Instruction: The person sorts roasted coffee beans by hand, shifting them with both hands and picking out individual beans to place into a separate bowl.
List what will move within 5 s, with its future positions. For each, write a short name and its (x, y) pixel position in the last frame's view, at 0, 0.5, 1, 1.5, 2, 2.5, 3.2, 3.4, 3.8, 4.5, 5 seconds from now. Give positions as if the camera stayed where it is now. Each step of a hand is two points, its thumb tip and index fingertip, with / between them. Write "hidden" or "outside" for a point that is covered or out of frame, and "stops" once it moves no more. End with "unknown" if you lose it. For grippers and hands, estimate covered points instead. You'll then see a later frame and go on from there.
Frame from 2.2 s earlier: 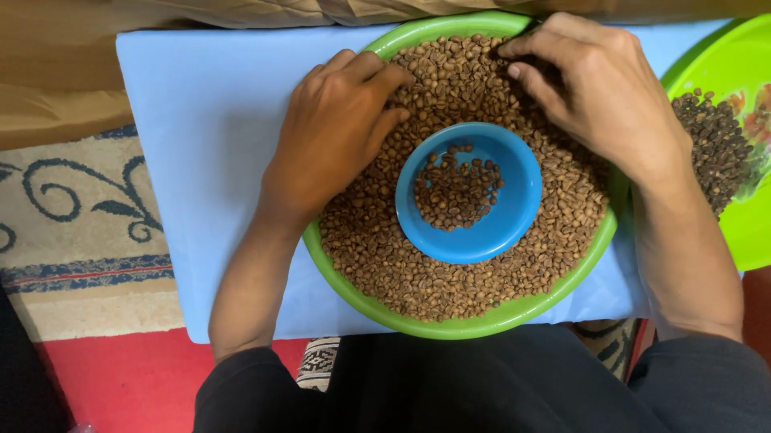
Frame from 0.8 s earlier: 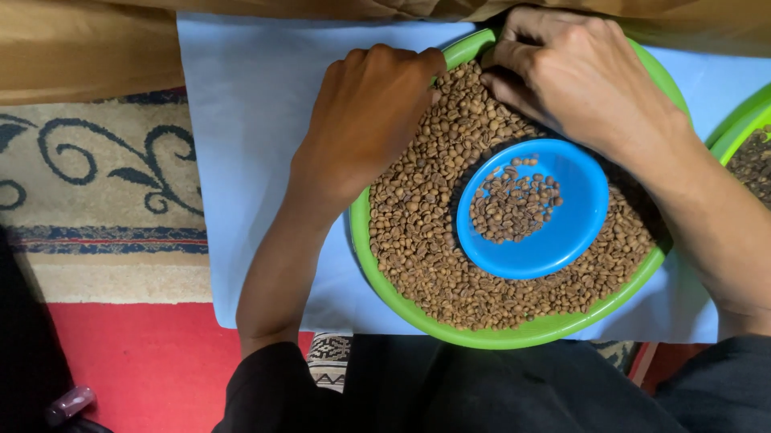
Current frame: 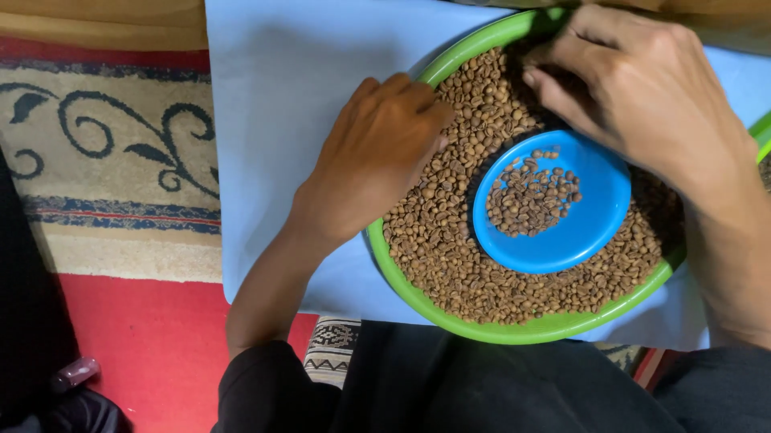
roasted coffee bean: (526, 66) (553, 186) hidden hidden hidden hidden hidden hidden hidden hidden hidden
left hand: (429, 128)/(431, 128) (430, 157)/(442, 142) (493, 191)/(502, 179) (513, 151)/(519, 135) (469, 127)/(471, 122) (525, 142)/(538, 109) (499, 147)/(503, 115) (499, 149)/(502, 115) (441, 166)/(438, 156) (471, 157)/(470, 155) (505, 125)/(507, 123)
right hand: (548, 77)/(560, 63) (577, 197)/(586, 188) (573, 207)/(561, 182) (644, 154)/(644, 128) (636, 154)/(628, 132) (653, 154)/(650, 128) (634, 195)/(631, 175) (652, 176)/(651, 151) (625, 212)/(625, 189) (621, 199)/(633, 181) (647, 154)/(648, 131)

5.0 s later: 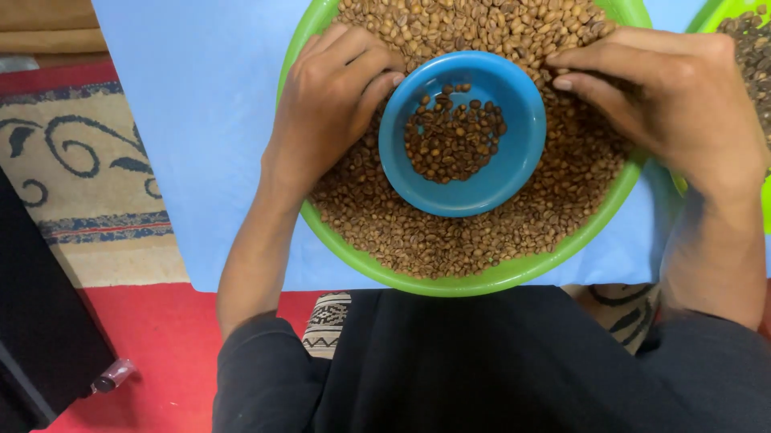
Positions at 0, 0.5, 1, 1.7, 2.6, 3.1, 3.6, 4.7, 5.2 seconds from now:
left hand: (400, 73)/(399, 70) (422, 53)/(429, 34) (412, 73)/(426, 56) (379, 98)/(391, 71) (397, 68)/(407, 41) (403, 68)/(394, 60) (380, 84)/(386, 66) (393, 81)/(394, 46) (388, 76)/(388, 41)
right hand: (568, 86)/(564, 61) (562, 55)/(546, 24) (553, 89)/(528, 58) (569, 85)/(561, 52) (577, 105)/(568, 49) (575, 81)/(554, 51) (588, 98)/(573, 74) (570, 32)/(552, 9) (547, 23)/(534, 3)

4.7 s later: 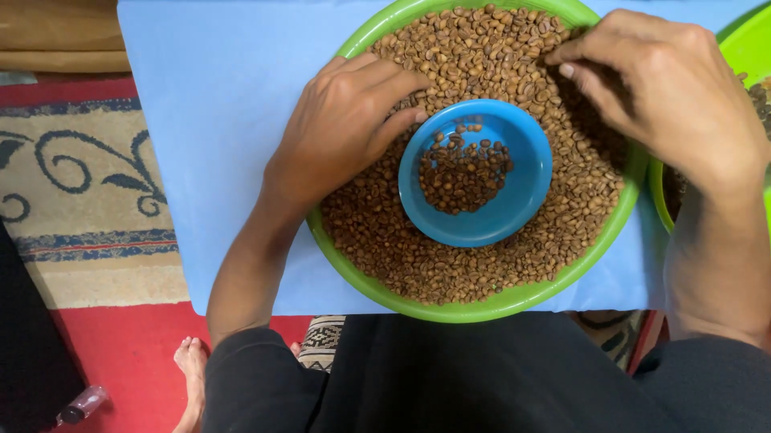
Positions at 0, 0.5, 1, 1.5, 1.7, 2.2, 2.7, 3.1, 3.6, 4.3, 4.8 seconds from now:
roasted coffee bean: hidden hidden hidden (487, 66) (496, 59) (497, 179) hidden hidden hidden hidden hidden
left hand: (419, 114)/(422, 83) (414, 109)/(416, 77) (412, 106)/(419, 78) (411, 106)/(417, 77) (412, 99)/(416, 75) (423, 100)/(420, 92) (435, 52)/(439, 42) (422, 45)/(430, 38) (404, 163)/(405, 159) (397, 184)/(397, 173) (397, 171)/(401, 160)
right hand: (582, 78)/(567, 56) (561, 67)/(548, 48) (515, 59)/(501, 45) (512, 67)/(499, 54) (518, 63)/(517, 49) (514, 186)/(512, 174) (526, 181)/(526, 159) (536, 170)/(534, 147) (592, 166)/(593, 149) (579, 180)/(579, 163) (573, 162)/(577, 144)

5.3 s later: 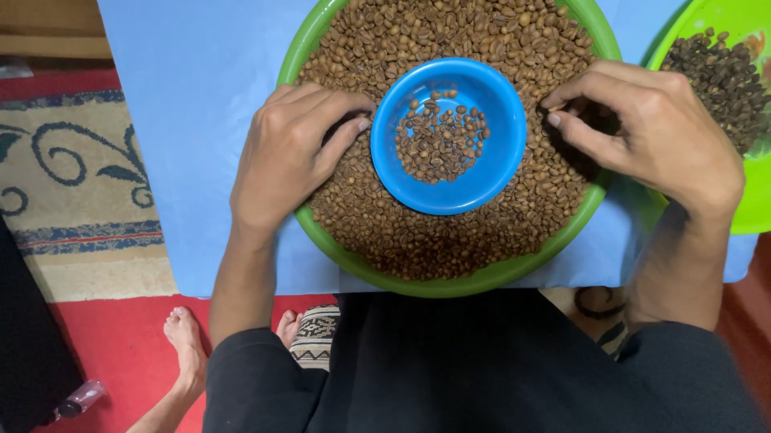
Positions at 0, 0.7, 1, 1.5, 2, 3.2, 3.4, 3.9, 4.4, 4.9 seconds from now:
roasted coffee bean: hidden hidden (528, 74) (488, 149) hidden hidden hidden hidden hidden hidden
roasted coffee bean: hidden hidden hidden hidden hidden (387, 99) (433, 151) hidden hidden hidden
left hand: (364, 121)/(364, 107) (350, 101)/(350, 71) (340, 90)/(343, 65) (341, 87)/(349, 73) (341, 66)/(349, 59) (379, 101)/(381, 99) (417, 155)/(426, 143) (424, 155)/(424, 134) (364, 99)/(366, 81) (368, 96)/(373, 65)
right hand: (564, 122)/(562, 101) (542, 99)/(526, 75) (546, 83)/(547, 64) (507, 154)/(511, 140) (504, 163)/(513, 127) (516, 167)/(521, 131) (516, 164)/(514, 126) (528, 153)/(517, 120) (545, 106)/(530, 75) (545, 59)/(534, 36)

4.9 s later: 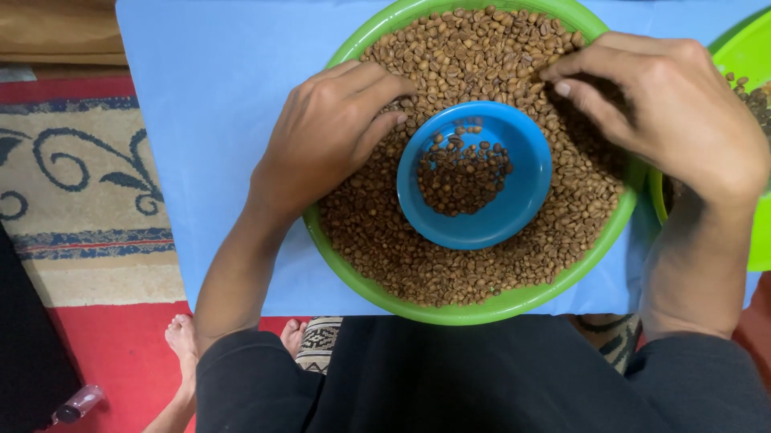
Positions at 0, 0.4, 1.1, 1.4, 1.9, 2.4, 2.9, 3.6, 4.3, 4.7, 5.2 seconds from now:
right hand: (569, 91)/(559, 69) (527, 78)/(510, 63) (528, 91)/(520, 73) (524, 89)/(520, 67) (567, 93)/(552, 72) (517, 91)/(515, 73) (498, 77)/(490, 50) (520, 68)/(515, 47) (515, 80)/(510, 59) (509, 70)/(498, 46) (491, 77)/(482, 65)

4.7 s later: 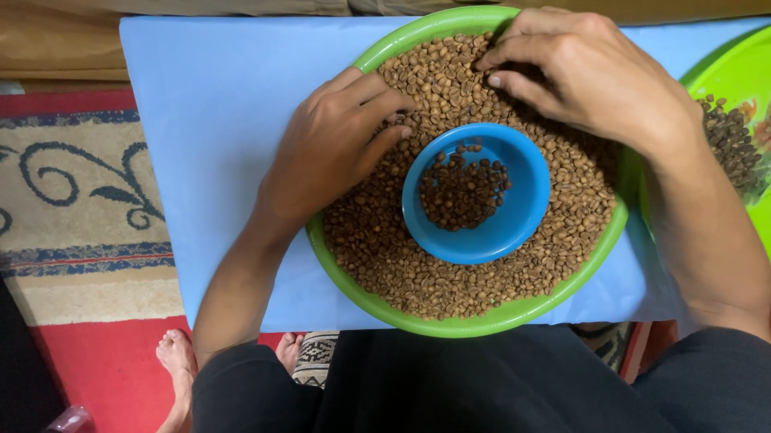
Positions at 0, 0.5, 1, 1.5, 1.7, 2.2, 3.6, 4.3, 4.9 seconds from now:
roasted coffee bean: hidden (467, 87) (505, 158) (501, 193) hidden hidden hidden hidden hidden
left hand: (405, 129)/(408, 108) (408, 131)/(408, 109) (406, 126)/(409, 113) (423, 102)/(425, 96) (431, 83)/(447, 73) (440, 82)/(434, 89) (432, 102)/(440, 63) (421, 104)/(442, 93) (417, 103)/(441, 85)
right hand: (506, 82)/(495, 60) (488, 89)/(479, 77) (527, 167)/(520, 150) (513, 204)/(517, 188) (519, 206)/(517, 185) (523, 205)/(516, 178) (572, 92)/(553, 65) (583, 127)/(539, 100) (543, 71)/(517, 53)

